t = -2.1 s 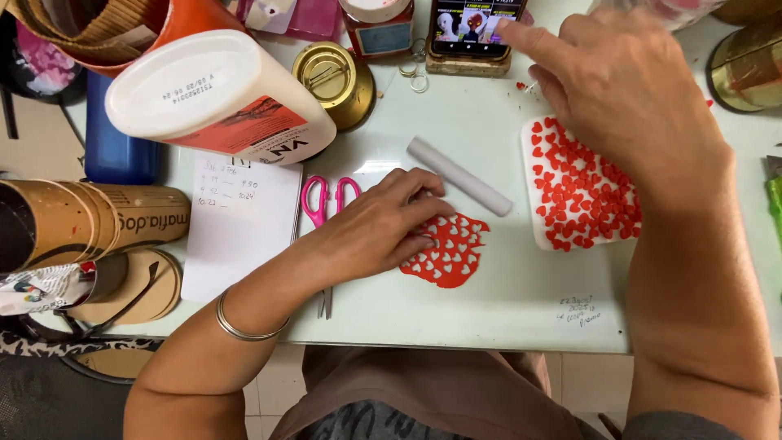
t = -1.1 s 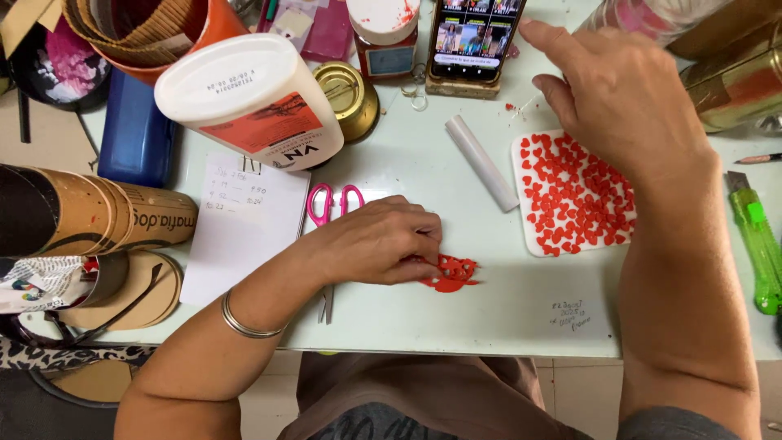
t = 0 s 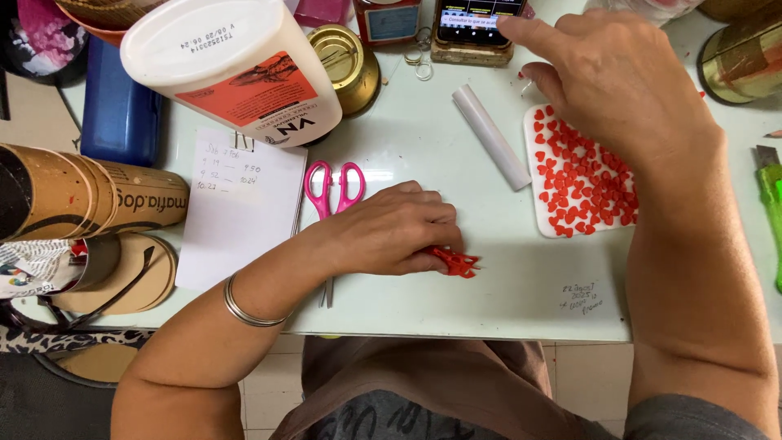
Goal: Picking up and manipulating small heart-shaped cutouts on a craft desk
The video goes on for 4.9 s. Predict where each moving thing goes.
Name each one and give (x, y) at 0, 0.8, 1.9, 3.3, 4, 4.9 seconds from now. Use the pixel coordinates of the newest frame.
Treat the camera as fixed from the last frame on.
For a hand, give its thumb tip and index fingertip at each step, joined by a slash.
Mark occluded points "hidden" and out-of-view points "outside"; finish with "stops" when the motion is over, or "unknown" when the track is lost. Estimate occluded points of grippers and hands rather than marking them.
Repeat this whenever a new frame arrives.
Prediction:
red clay sheet with heart-shaped holes: (453, 262) (459, 244) (454, 237) stops
left hand: (449, 270)/(448, 251) (461, 239)/(456, 236) (442, 254)/(463, 224) (441, 255)/(464, 236) stops
right hand: (540, 73)/(514, 23) (549, 64)/outside (547, 68)/(523, 2) (546, 67)/outside (546, 68)/outside (541, 65)/outside

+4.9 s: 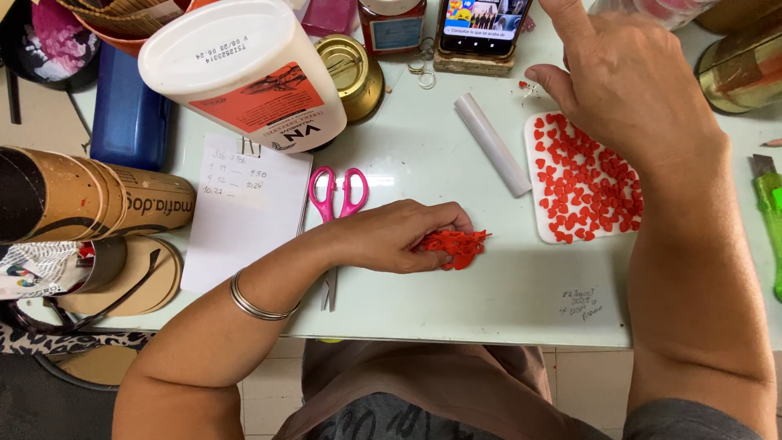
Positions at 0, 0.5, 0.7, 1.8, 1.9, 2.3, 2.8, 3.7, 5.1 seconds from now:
right hand: (541, 75)/outside (532, 86)/(513, 16) (532, 90)/(506, 41) (533, 82)/(524, 56) (536, 82)/(523, 55) (536, 82)/(525, 57) (537, 81)/(523, 58) (543, 80)/(522, 55) (460, 112)/(463, 27)

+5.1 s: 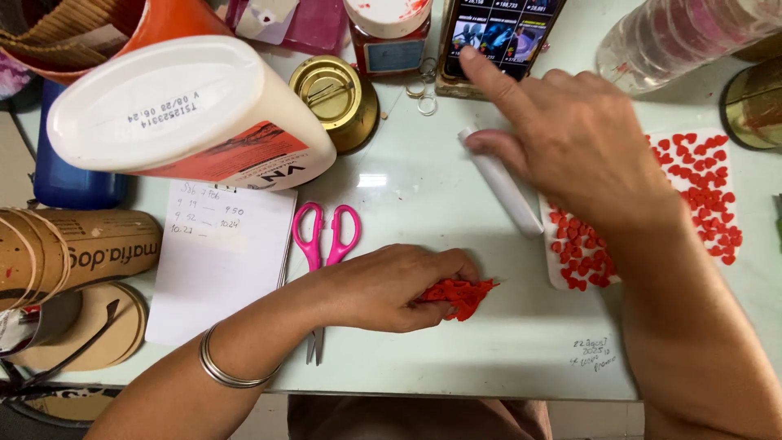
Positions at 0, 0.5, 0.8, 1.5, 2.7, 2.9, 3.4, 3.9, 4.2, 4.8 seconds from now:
right hand: (467, 147)/(473, 53) (467, 132)/(506, 25) (463, 136)/(543, 16) (477, 119)/(553, 10) (481, 126)/(544, 23) (479, 127)/(519, 38) (477, 122)/(527, 22) (481, 118)/(544, 4) (484, 120)/(512, 69) (480, 125)/(515, 70)

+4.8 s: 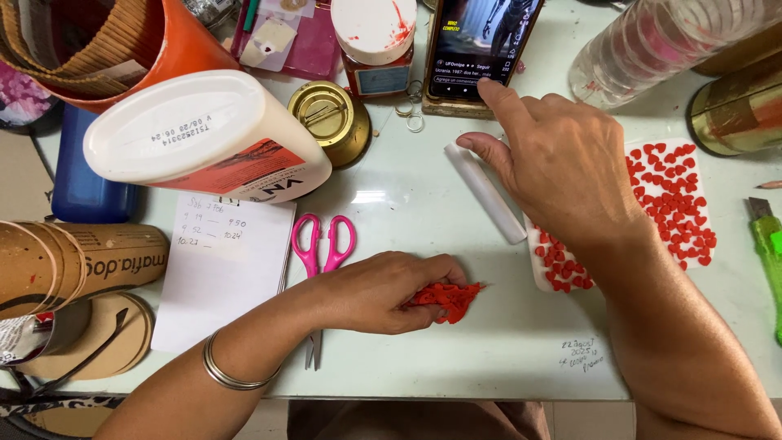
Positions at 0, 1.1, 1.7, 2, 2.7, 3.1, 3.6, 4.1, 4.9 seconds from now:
red clay sheet with heart-shaped holes: (448, 301) (446, 301) (447, 301) (447, 301) (444, 266) (443, 236) (414, 222) (426, 214) (429, 208)
left hand: (425, 314)/(456, 291) (426, 313)/(460, 295) (428, 314)/(458, 298) (427, 315)/(457, 299) (443, 272)/(461, 259) (434, 240)/(449, 222) (419, 215)/(427, 194) (420, 219)/(431, 192) (398, 184)/(436, 175)
right hand: (463, 139)/(491, 89) (467, 138)/(503, 46) (463, 153)/(489, 114) (462, 155)/(486, 106) (504, 127)/(499, 98) (499, 149)/(495, 144) (427, 218)/(411, 191) (439, 216)/(453, 179) (460, 221)/(454, 187)

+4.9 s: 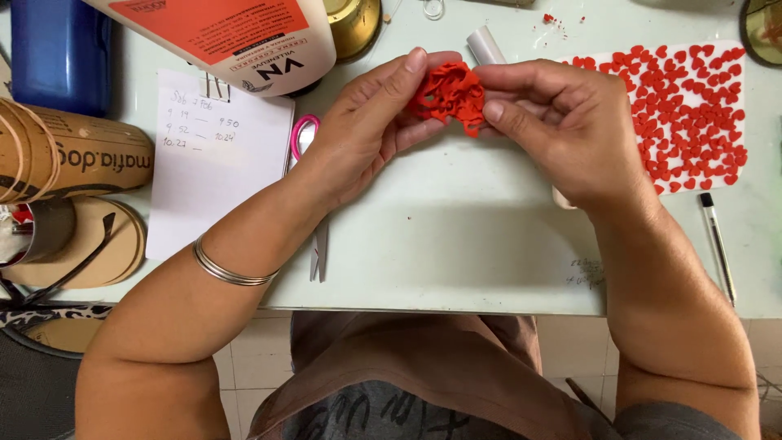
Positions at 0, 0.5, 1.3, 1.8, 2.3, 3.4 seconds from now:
red clay sheet with heart-shaped holes: (450, 97) (428, 126) (442, 130) (439, 162) (434, 148) (428, 150)
left hand: (417, 58)/(458, 60) (417, 110)/(403, 104) (462, 142)/(463, 122) (438, 168)/(451, 161) (425, 151)/(452, 152) (411, 148)/(440, 140)
right hand: (484, 112)/(479, 73) (465, 155)/(499, 96) (476, 132)/(471, 98) (610, 40)/(600, 21) (537, 58)/(529, 60) (475, 151)/(446, 159)

